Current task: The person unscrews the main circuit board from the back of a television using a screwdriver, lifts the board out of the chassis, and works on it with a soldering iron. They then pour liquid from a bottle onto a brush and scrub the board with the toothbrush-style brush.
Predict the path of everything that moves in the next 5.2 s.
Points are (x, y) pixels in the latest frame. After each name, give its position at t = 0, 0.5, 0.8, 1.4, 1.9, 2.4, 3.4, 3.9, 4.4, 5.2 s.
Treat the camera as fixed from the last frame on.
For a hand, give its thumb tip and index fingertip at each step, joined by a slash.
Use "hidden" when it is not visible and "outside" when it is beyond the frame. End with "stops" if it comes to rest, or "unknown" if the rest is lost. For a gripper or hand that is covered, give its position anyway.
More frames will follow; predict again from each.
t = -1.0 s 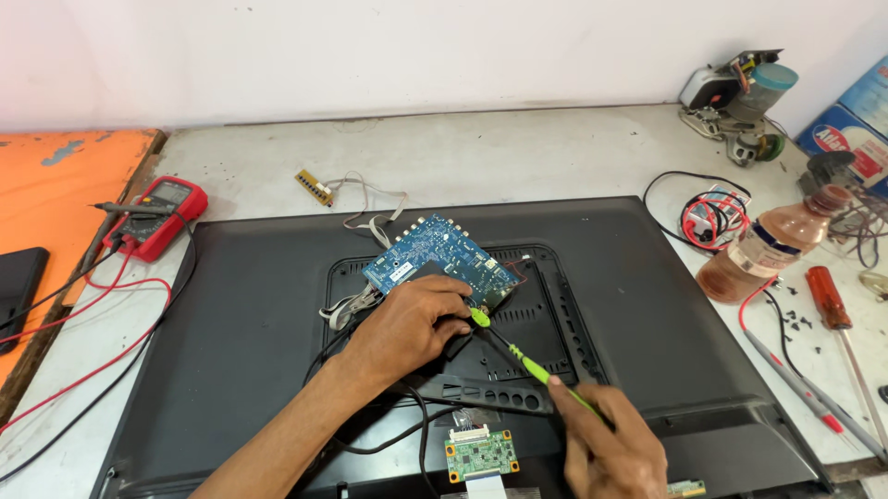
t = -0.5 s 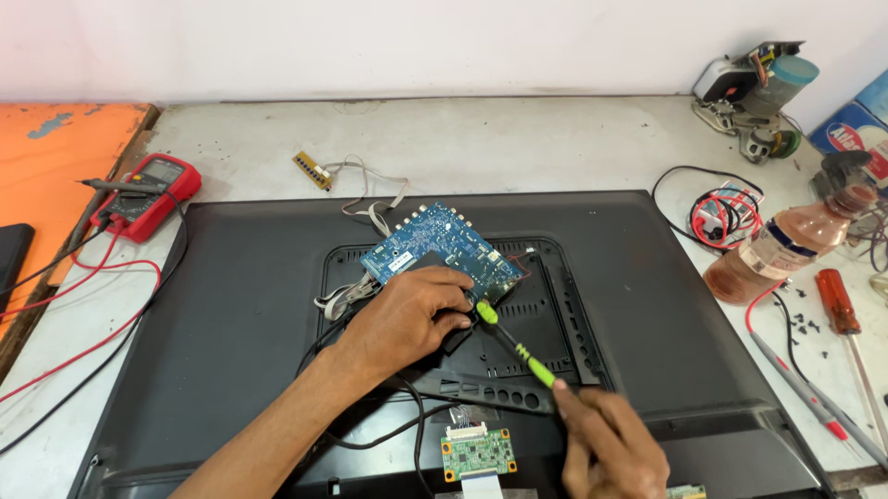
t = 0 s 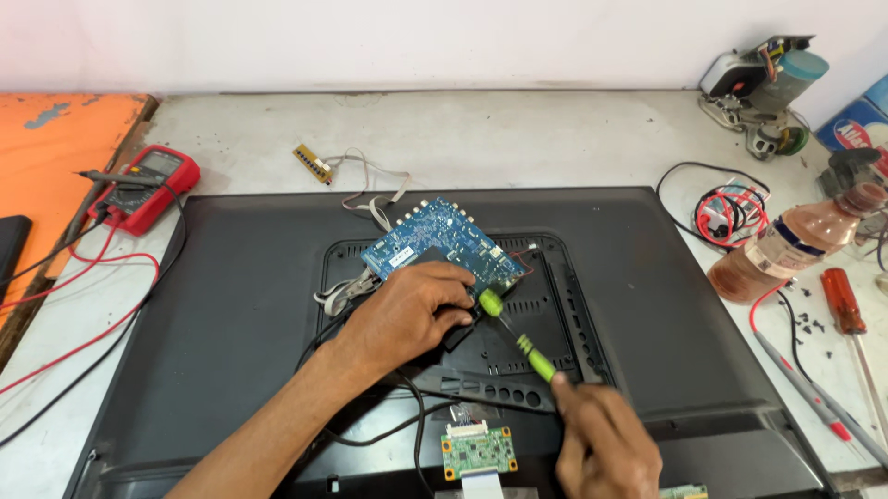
green and black toothbrush: (537, 360) (554, 343) (555, 324) (520, 347) (530, 297) (485, 285) (504, 275) (547, 328) (562, 352) (567, 336)
left hand: (469, 320)/(466, 304) (472, 320)/(469, 306) (473, 321)/(468, 308) (467, 325)/(463, 320) (458, 326)/(456, 327) (453, 324)/(452, 323) (451, 323)/(449, 326) (459, 326)/(457, 326) (469, 329)/(460, 333) (466, 330)/(464, 331)
right hand: (574, 407)/(559, 382) (594, 394)/(577, 369) (588, 372)/(575, 344) (558, 384)/(535, 351) (558, 342)/(549, 319) (526, 326)/(506, 297) (539, 313)/(525, 295) (589, 374)/(566, 347) (610, 406)/(588, 372) (597, 382)/(585, 365)

